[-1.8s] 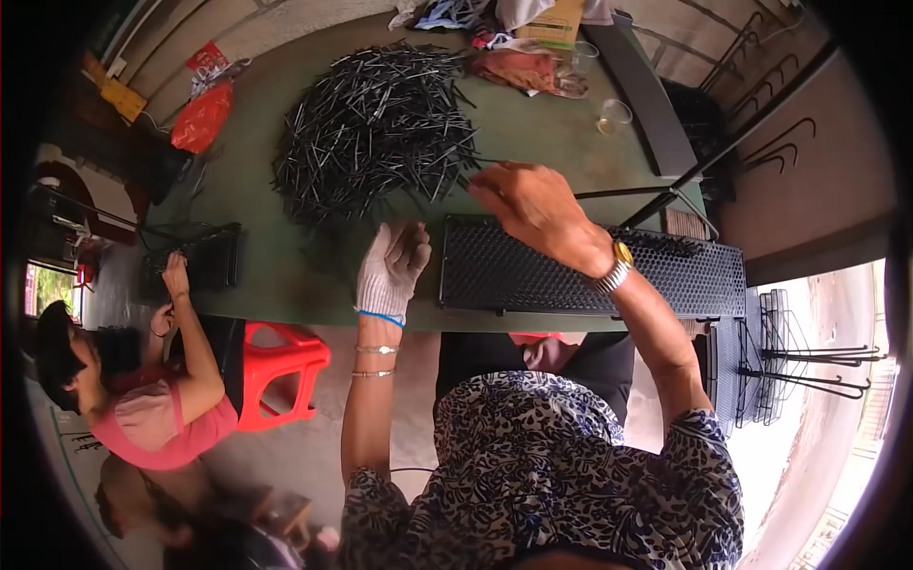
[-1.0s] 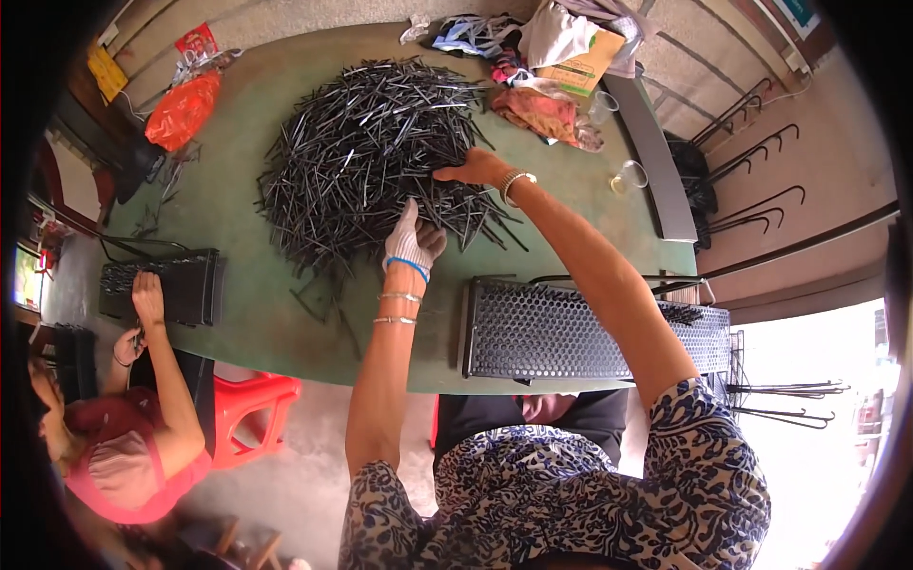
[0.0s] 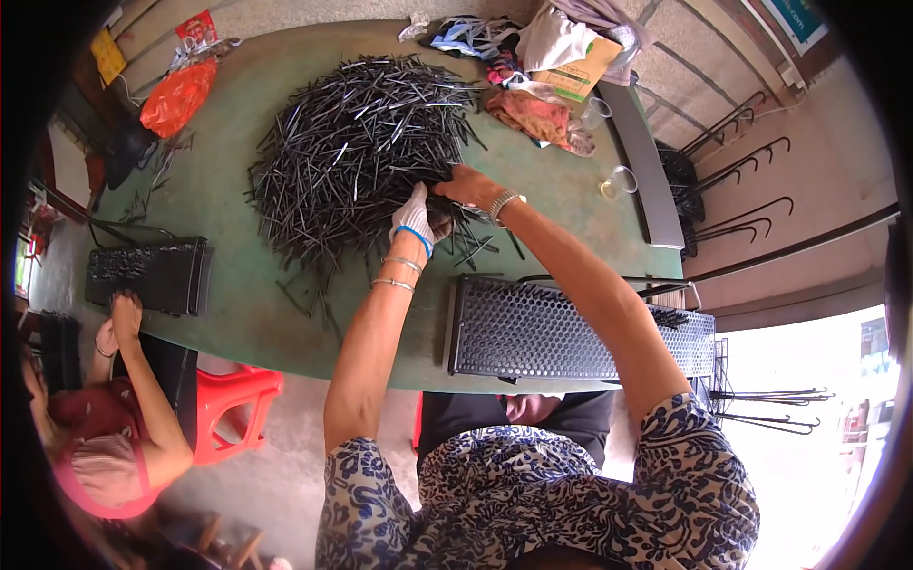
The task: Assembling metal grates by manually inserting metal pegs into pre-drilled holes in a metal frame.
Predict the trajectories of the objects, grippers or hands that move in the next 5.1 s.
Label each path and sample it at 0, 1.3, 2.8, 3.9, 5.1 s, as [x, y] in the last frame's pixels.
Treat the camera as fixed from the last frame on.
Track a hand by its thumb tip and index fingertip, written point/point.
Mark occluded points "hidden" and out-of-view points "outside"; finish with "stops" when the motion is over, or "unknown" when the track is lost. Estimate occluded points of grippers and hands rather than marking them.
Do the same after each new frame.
bundle of black metal pegs: [445, 208] [432, 204] [387, 195] [407, 188] [360, 220]
left hand: [420, 178]/[433, 195] [407, 164]/[439, 165] [404, 198]/[384, 185] [431, 209]/[424, 211] [344, 176]/[350, 180]
right hand: [429, 189]/[449, 185] [444, 200]/[448, 185] [361, 210]/[383, 163] [413, 136]/[408, 154] [411, 219]/[407, 230]

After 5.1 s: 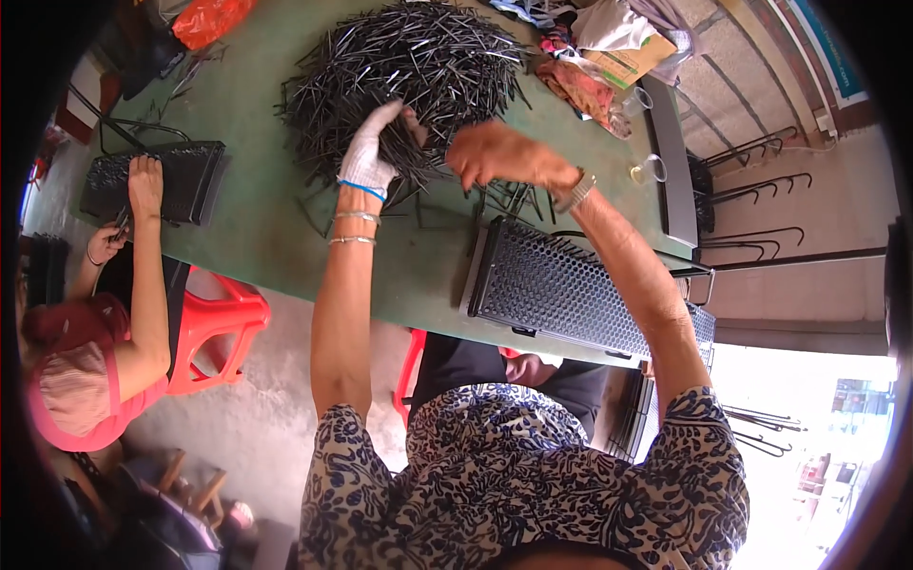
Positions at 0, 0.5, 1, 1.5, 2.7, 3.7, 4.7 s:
bundle of black metal pegs: [399, 148] [383, 153] [429, 157] [429, 171] [413, 196] [396, 219] [437, 289]
left hand: [393, 101]/[398, 107] [396, 122]/[398, 127] [440, 176]/[429, 151] [448, 188]/[429, 169] [438, 197]/[411, 174] [399, 190]/[404, 193] [450, 264]/[460, 259]
right hand: [458, 155]/[449, 166] [454, 165]/[443, 155] [406, 166]/[434, 135] [426, 150]/[436, 139] [412, 167]/[413, 167] [559, 178]/[553, 181] [518, 215]/[519, 208]

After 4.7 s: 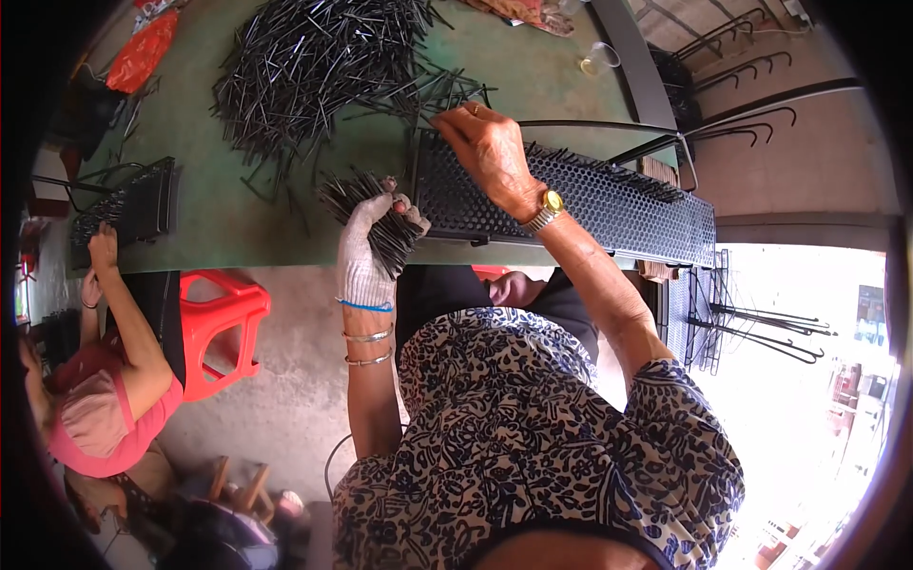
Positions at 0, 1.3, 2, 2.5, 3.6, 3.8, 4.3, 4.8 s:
black perforated metal grate with hook frame: [571, 202] [571, 202] [556, 201] [547, 189] [569, 188] stops
bundle of black metal pegs: [374, 221] [379, 256] [384, 251] [375, 255] [455, 235] [449, 234] [448, 230] [423, 222]
left hand: [380, 193]/[390, 185] [375, 222]/[388, 213] [380, 211]/[387, 225] [375, 223]/[382, 223] [476, 224]/[480, 218] [477, 225]/[480, 220] [476, 221]/[477, 212] [419, 196]/[425, 192]
right hand: [441, 126]/[440, 119] [651, 232]/[664, 215] [695, 214]/[709, 220] [697, 214]/[708, 213] [484, 206]/[473, 197] [478, 203]/[468, 191] [476, 196]/[471, 194] [498, 142]/[488, 140]

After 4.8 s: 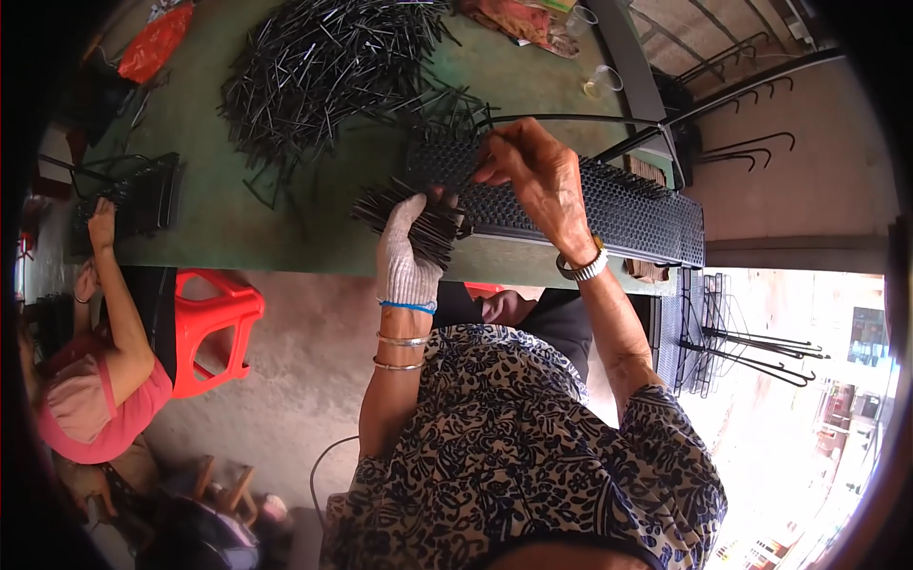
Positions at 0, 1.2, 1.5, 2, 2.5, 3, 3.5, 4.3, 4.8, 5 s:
bundle of black metal pegs: [417, 222] [424, 235] [430, 235] [433, 237] [442, 231] stops
left hand: [414, 196]/[420, 194] [437, 216]/[444, 211] [443, 220]/[451, 215] [446, 220]/[454, 219] [457, 214]/[467, 215] [454, 217]/[464, 219] unknown
right hand: [493, 146]/[484, 144] [470, 119]/[463, 109] [470, 121]/[460, 109] [464, 122]/[459, 110] [451, 124]/[449, 113] [453, 131]/[454, 120] [443, 125]/[444, 115] [439, 126]/[441, 112] [442, 125]/[442, 116] [448, 126]/[446, 111]

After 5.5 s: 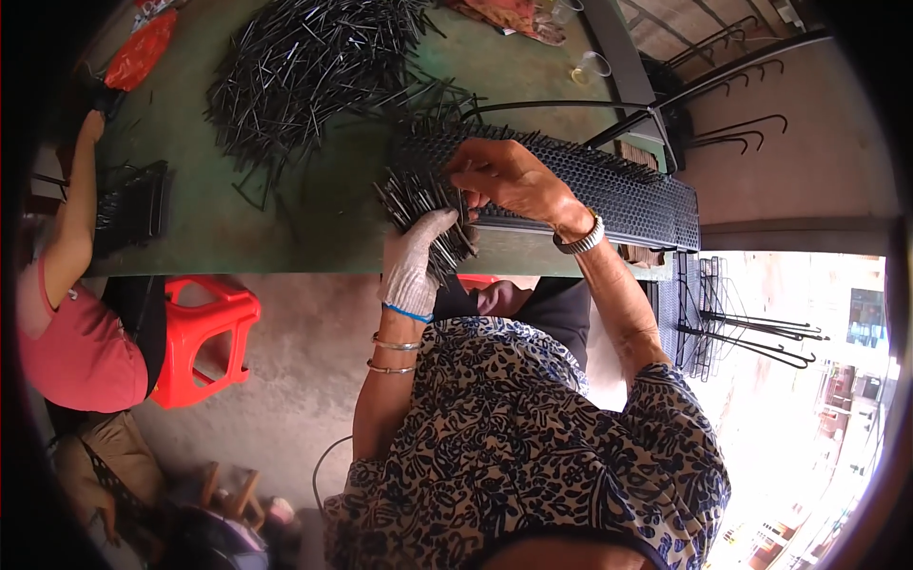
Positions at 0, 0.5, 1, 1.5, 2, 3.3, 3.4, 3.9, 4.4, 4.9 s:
bundle of black metal pegs: [427, 221] [434, 216] [434, 219] [433, 222] [444, 228] [448, 239] [450, 239] [451, 232] [470, 235] [458, 229]
left hand: [451, 211]/[457, 203] [451, 206]/[462, 203] [457, 211]/[465, 208] [457, 216]/[463, 210] [470, 224]/[472, 229] [473, 232]/[476, 235] [475, 233]/[478, 236] [471, 227]/[477, 232] [492, 235]/[492, 238] [486, 227]/[488, 229]
right hand: [456, 181]/[453, 176] [479, 104]/[491, 103] [462, 100]/[480, 98] [449, 122]/[454, 115] [453, 155]/[459, 148] [456, 133]/[459, 110] [448, 130]/[450, 110] [448, 128]/[449, 112] [474, 172]/[471, 171] [503, 133]/[501, 131]

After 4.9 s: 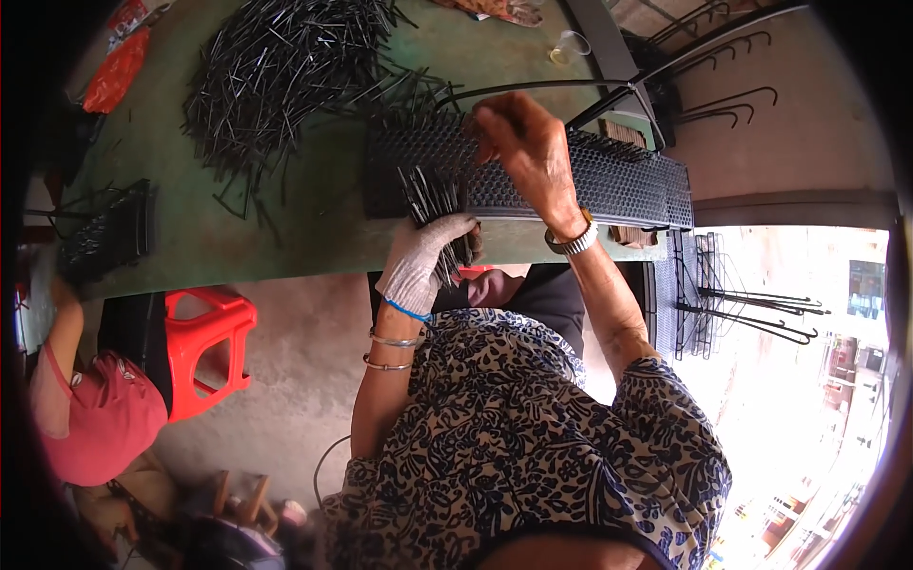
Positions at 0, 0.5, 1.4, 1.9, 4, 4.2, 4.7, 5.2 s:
left hand: [468, 218]/[471, 220] [447, 209]/[458, 209] [445, 204]/[456, 205] [450, 205]/[456, 203] [450, 195]/[461, 195] [451, 195]/[460, 196] [457, 198]/[464, 202] [468, 203]/[471, 204]
right hand: [477, 121]/[476, 119] [462, 99]/[462, 95] [456, 175]/[453, 180] [458, 181]/[454, 182] [494, 113]/[496, 109] [488, 106]/[491, 100] [472, 130]/[477, 114] [476, 182]/[470, 181]

